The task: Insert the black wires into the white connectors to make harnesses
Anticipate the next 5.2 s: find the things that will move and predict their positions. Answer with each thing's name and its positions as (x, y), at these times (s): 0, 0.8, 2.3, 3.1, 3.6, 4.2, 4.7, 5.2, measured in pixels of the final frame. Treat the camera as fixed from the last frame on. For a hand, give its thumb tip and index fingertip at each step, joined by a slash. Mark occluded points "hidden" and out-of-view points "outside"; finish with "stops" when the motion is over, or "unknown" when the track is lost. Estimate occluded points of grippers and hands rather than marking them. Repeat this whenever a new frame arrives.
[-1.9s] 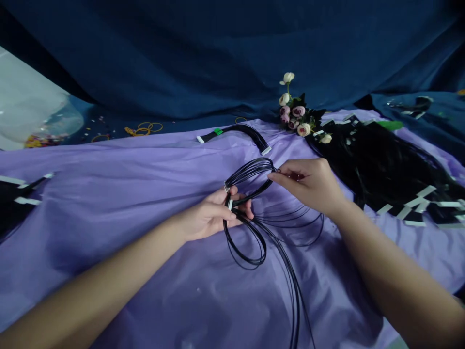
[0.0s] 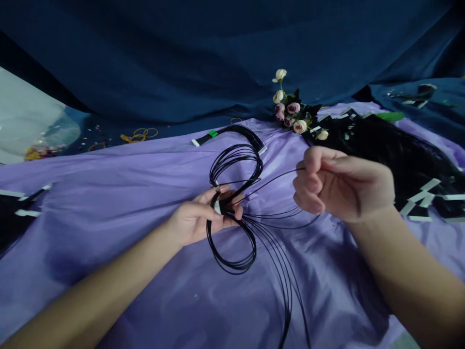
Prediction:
black wire harness with white connectors: (230, 208) (231, 210) (232, 212) (234, 213) (234, 214) (237, 216) (232, 212) (233, 206)
left hand: (220, 220)/(227, 194) (226, 221)/(230, 198) (235, 226)/(242, 203) (236, 228)/(243, 202) (240, 230)/(238, 204) (240, 233)/(241, 206) (226, 224)/(230, 198) (223, 215)/(226, 194)
right hand: (322, 163)/(314, 177) (295, 200)/(278, 184) (244, 196)/(242, 198) (244, 195)/(245, 198) (238, 203)/(238, 200) (235, 200)/(227, 200) (253, 215)/(247, 213) (258, 202)/(250, 198)

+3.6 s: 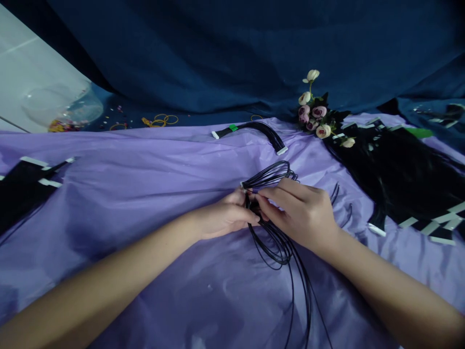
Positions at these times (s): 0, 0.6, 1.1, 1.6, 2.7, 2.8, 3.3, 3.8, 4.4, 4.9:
left hand: (264, 225)/(261, 199) (262, 228)/(264, 201) (249, 217)/(253, 193) (246, 208)/(249, 188) (245, 208)/(252, 188) (245, 208)/(252, 187) (247, 211)/(253, 191) (249, 218)/(257, 195) (256, 218)/(262, 202) (260, 220)/(260, 197)
right hand: (263, 198)/(262, 195) (258, 195)/(250, 194) (281, 212)/(277, 209) (281, 200)/(272, 195) (272, 216)/(277, 220) (272, 213)/(278, 219) (312, 167)/(300, 167) (309, 191)/(312, 187) (278, 206)/(278, 212) (278, 207)/(285, 221)

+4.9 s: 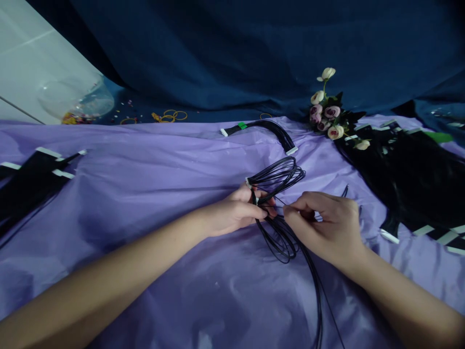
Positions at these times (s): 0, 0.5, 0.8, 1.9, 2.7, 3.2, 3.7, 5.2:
left hand: (270, 220)/(271, 197) (272, 221)/(269, 195) (272, 222)/(269, 194) (272, 225)/(273, 198) (255, 209)/(260, 188) (250, 208)/(260, 186) (251, 212)/(266, 188) (254, 212)/(269, 187)
right hand: (289, 208)/(297, 222) (284, 211)/(290, 226) (284, 210)/(290, 225) (275, 197)/(266, 191) (301, 189)/(314, 187) (277, 215)/(275, 219) (273, 212)/(272, 216) (329, 195)/(324, 197)

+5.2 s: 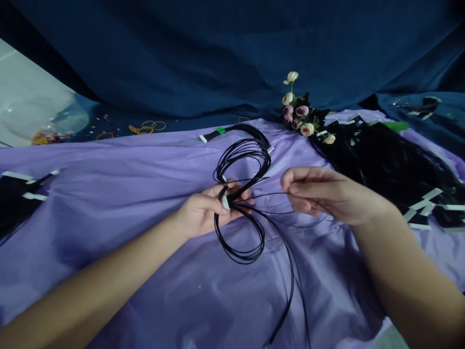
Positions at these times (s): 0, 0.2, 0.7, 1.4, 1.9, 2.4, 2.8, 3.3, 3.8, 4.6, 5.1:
black wire harness with white connectors: (236, 202) (235, 202) (239, 207) (240, 210) (241, 211) (241, 214) (242, 213) (237, 205) (243, 207) (235, 198) (235, 198)
left hand: (226, 214)/(239, 189) (224, 214)/(234, 189) (233, 217)/(239, 194) (241, 226)/(251, 203) (244, 228)/(253, 200) (246, 229)/(251, 200) (245, 231)/(247, 205) (231, 220)/(240, 191) (235, 222)/(242, 196) (228, 212)/(235, 187) (228, 212)/(234, 186)
right hand: (289, 191)/(286, 193) (335, 169)/(327, 175) (348, 156)/(320, 146) (256, 199)/(251, 198) (251, 200)/(251, 201) (246, 203)/(239, 199) (244, 196)/(239, 196) (280, 192)/(280, 187) (286, 168)/(285, 167) (261, 220)/(264, 219) (262, 209)/(261, 209)

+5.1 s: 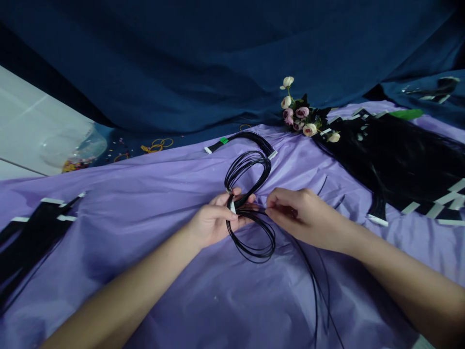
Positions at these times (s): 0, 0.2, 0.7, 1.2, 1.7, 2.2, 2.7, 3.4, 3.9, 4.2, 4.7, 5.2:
black wire harness with white connectors: (242, 207) (243, 209) (244, 218) (244, 217) (244, 217) (245, 218) (249, 218) (249, 220) (251, 222) (245, 217) (246, 215) (240, 211)
left hand: (236, 220)/(240, 195) (238, 223)/(242, 197) (243, 235)/(246, 206) (252, 235)/(253, 214) (254, 236)/(256, 215) (253, 235)/(256, 213) (259, 235)/(257, 208) (261, 235)/(261, 207) (260, 237)/(255, 212) (250, 233)/(249, 206) (238, 226)/(243, 201) (230, 223)/(240, 197)
right hand: (270, 215)/(269, 216) (290, 182)/(282, 188) (332, 172)/(324, 161) (273, 210)/(274, 214) (267, 216)/(269, 224) (265, 214)/(274, 224) (260, 213)/(278, 225) (264, 215)/(250, 209) (251, 208)/(244, 209) (269, 209)/(262, 194) (275, 193)/(286, 190) (260, 232)/(260, 229)

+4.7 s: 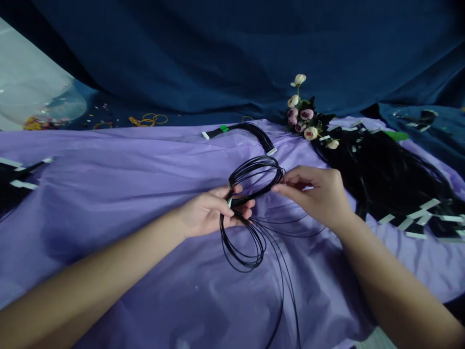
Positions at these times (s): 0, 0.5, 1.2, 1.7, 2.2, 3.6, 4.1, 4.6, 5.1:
left hand: (231, 216)/(239, 193) (224, 212)/(237, 188) (222, 215)/(238, 191) (223, 216)/(238, 190) (222, 215)/(239, 189) (236, 225)/(249, 203) (238, 226)/(250, 203) (245, 226)/(250, 198) (251, 229)/(252, 200)
right hand: (273, 188)/(284, 187) (254, 225)/(253, 223) (248, 216)/(253, 226) (253, 208)/(252, 215) (254, 211)/(254, 208) (263, 202)/(259, 204) (259, 200)/(256, 202) (254, 201)/(258, 206) (250, 202)/(243, 197)

